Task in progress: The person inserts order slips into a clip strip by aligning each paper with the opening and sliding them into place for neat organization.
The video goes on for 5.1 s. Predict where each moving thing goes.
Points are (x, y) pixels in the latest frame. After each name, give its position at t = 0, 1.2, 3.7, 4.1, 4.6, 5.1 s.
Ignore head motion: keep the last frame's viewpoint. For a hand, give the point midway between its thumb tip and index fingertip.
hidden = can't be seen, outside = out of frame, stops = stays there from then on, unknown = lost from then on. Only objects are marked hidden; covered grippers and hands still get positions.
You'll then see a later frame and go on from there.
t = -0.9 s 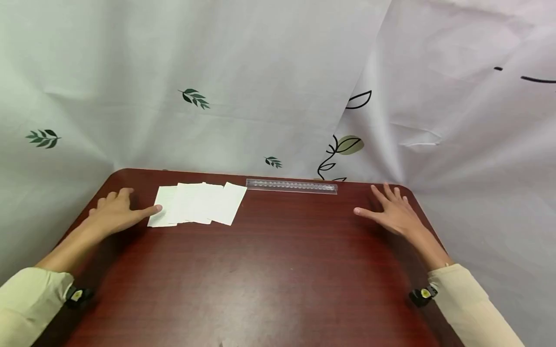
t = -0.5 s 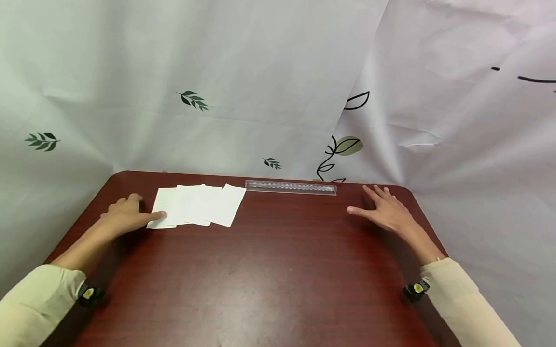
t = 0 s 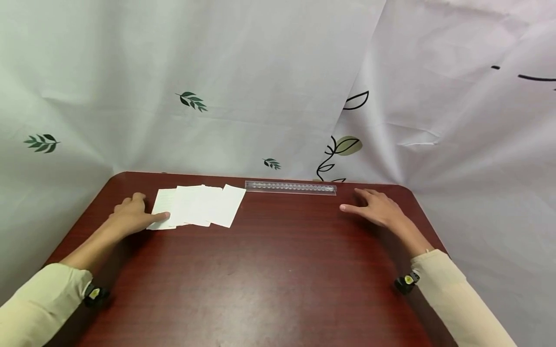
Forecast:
white paper slip: (162, 209) (153, 210) (143, 204) (141, 199) (136, 197) (152, 197)
left hand: (145, 206) (134, 218) (126, 208) (121, 199) (116, 195) (132, 193)
right hand: (347, 197) (329, 193) stops

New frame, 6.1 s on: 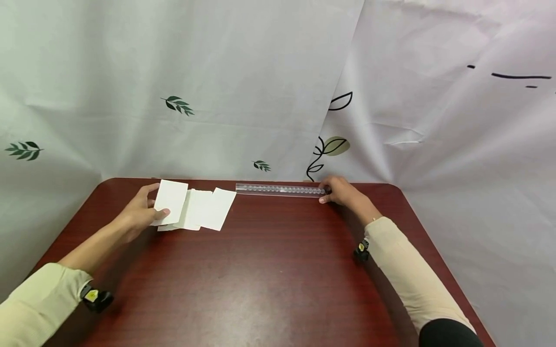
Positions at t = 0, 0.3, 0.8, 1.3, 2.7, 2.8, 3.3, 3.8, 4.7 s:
white paper slip: (170, 202) (177, 203) (188, 203) (198, 206) (221, 206) (223, 205) (230, 205) (236, 204) (243, 202)
left hand: (152, 199) (161, 200) (172, 199) (184, 202) (209, 203) (210, 203) (218, 202) (223, 202) (233, 199)

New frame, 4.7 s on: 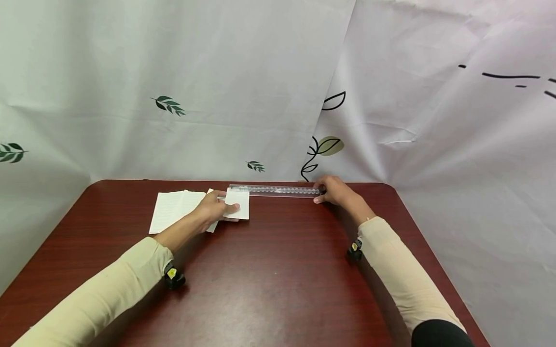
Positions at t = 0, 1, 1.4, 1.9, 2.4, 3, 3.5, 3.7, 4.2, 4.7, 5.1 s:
white paper slip: (237, 203) (242, 204) (244, 204) (245, 204) (248, 203) (251, 204) (256, 205) (258, 206) (264, 206) (270, 206) (270, 206)
left hand: (226, 200) (227, 201) (229, 201) (232, 200) (235, 200) (240, 200) (244, 200) (246, 201) (252, 201) (257, 202) (259, 201)

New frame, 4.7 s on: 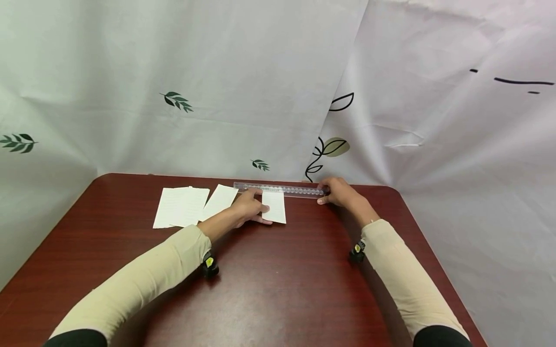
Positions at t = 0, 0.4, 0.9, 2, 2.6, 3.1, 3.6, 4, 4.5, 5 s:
white paper slip: (274, 205) (274, 206) (279, 206) (290, 207) (296, 208) (302, 209) (303, 210) (304, 209) (305, 209) (309, 210)
left hand: (261, 200) (263, 200) (267, 201) (278, 203) (284, 204) (290, 204) (292, 204) (292, 204) (294, 205) (297, 205)

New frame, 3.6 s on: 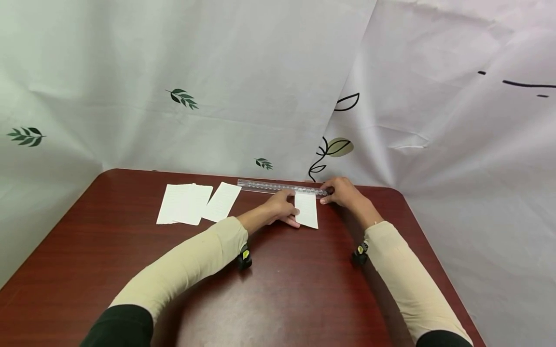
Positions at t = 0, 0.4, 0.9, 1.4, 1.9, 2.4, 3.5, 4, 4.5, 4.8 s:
white paper slip: (306, 209) (306, 209) (308, 209) (311, 209) (314, 210) (315, 209) stops
left hand: (295, 204) (295, 204) (296, 204) (300, 205) (303, 205) (303, 206) (307, 205) (300, 208) (287, 212) (275, 211)

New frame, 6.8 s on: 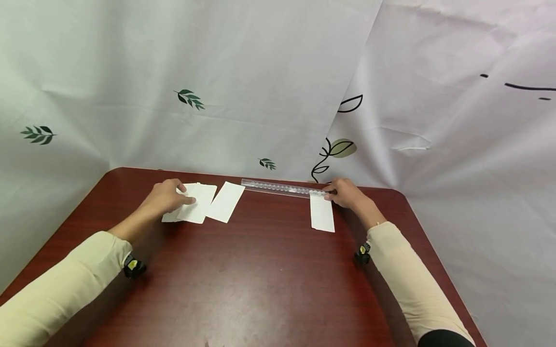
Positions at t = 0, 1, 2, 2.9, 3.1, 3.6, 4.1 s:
white paper slip: (177, 213) (170, 202) (164, 188) (219, 199) (225, 201) (234, 202) (243, 200)
left hand: (183, 196) (155, 204) (148, 184) (207, 193) (213, 195) (225, 197) (231, 195)

